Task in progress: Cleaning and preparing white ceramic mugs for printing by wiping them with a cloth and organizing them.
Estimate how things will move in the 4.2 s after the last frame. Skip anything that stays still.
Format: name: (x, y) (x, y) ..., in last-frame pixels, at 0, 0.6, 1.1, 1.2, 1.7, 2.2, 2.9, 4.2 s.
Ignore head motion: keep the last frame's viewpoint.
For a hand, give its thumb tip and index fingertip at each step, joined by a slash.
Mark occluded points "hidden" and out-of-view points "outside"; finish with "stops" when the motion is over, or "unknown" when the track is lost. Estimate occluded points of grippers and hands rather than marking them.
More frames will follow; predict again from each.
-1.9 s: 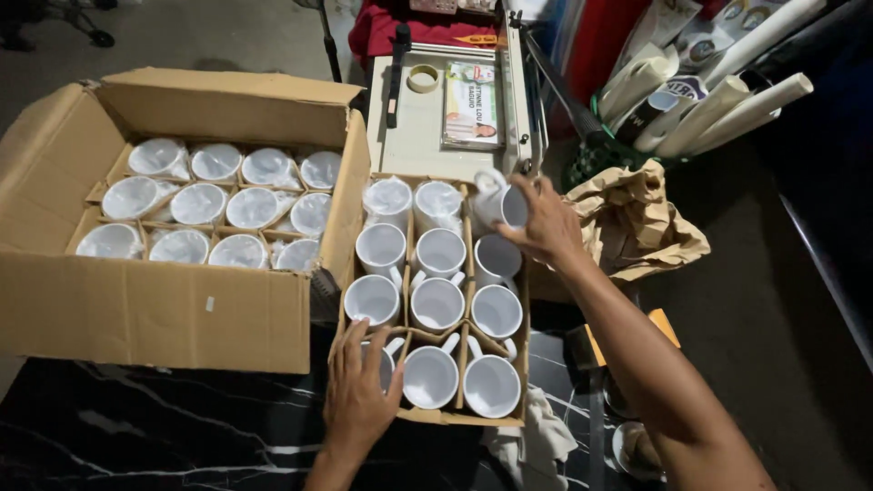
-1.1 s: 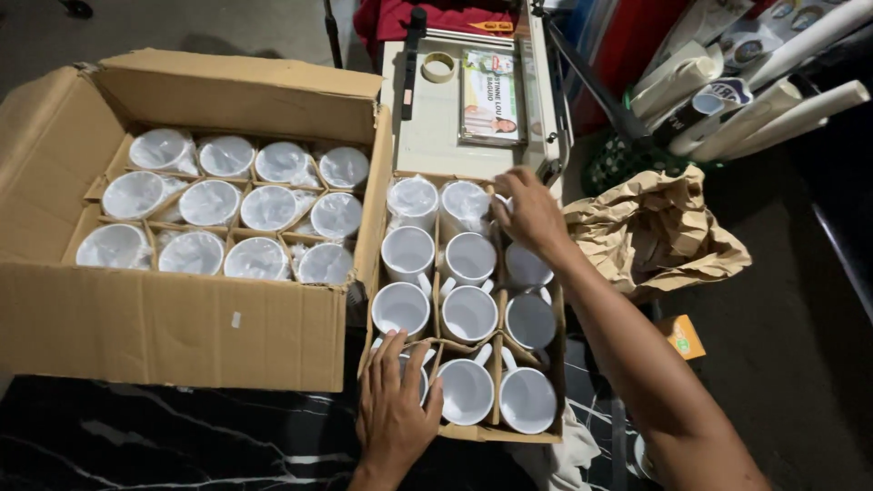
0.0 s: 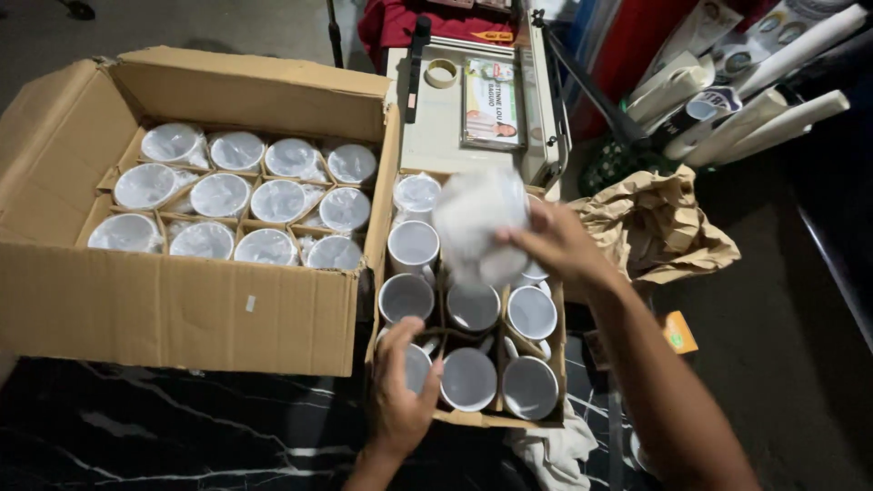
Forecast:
white ceramic mug: (480, 225) (469, 362) (468, 379) (476, 384) (523, 396) (555, 389) (615, 408) (526, 443)
clear plastic bag: (480, 222) (495, 367) (482, 381) (488, 387) (446, 384) (485, 446) (503, 207) (492, 222)
white paper sticker: hidden hidden hidden hidden (524, 386) (563, 391) (619, 415) (516, 448)
left hand: (442, 360)/(418, 320) (420, 343)/(452, 322) (410, 347)/(456, 331) (422, 352)/(448, 332) (373, 333)/(396, 322) (470, 441)/(460, 390) (480, 214)/(480, 190) outside/(491, 405)
right hand: (500, 237)/(495, 222) (585, 366)/(585, 335) (502, 410)/(495, 395) (497, 413)/(489, 408) (549, 403)/(525, 380) (594, 397)/(563, 369) (647, 428)/(623, 396) (535, 458)/(556, 401)

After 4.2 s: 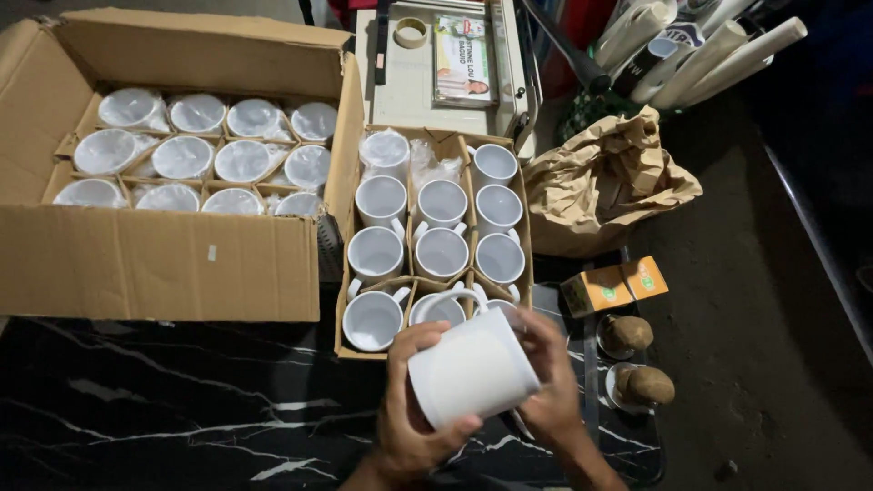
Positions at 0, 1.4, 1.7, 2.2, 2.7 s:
white ceramic mug: (472, 368) (451, 382) (449, 381) (452, 388) (469, 382)
white paper sticker: (465, 375) (469, 401) (468, 397) (463, 403) (487, 390)
left hand: (477, 418)/(436, 335) (398, 378)/(459, 357) (396, 385)/(464, 358) (395, 383)/(471, 363) (427, 401)/(472, 360)
right hand: (488, 386)/(508, 333) (516, 401)/(533, 339) (516, 389)/(541, 329) (495, 396)/(529, 332) (488, 398)/(533, 338)

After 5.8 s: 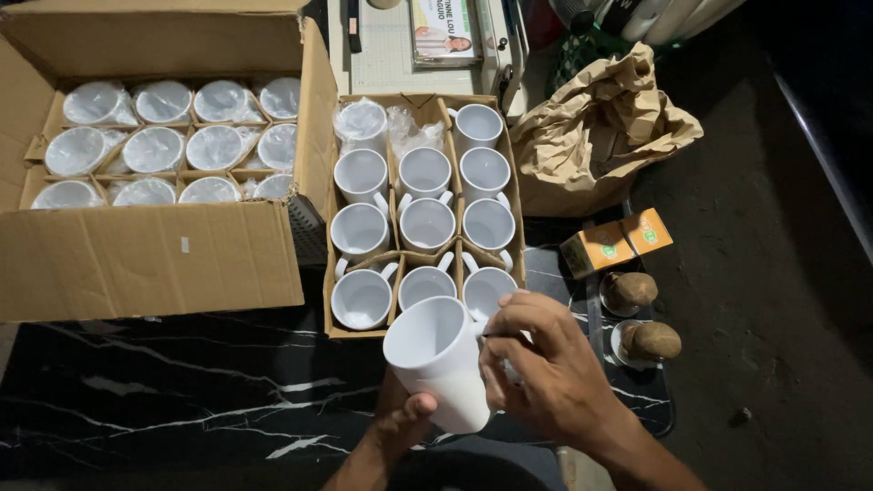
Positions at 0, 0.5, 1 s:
white paper sticker: (509, 366) (528, 353) (521, 324)
right hand: (482, 369)/(493, 359) (521, 347)/(535, 288) (513, 352)/(533, 298)

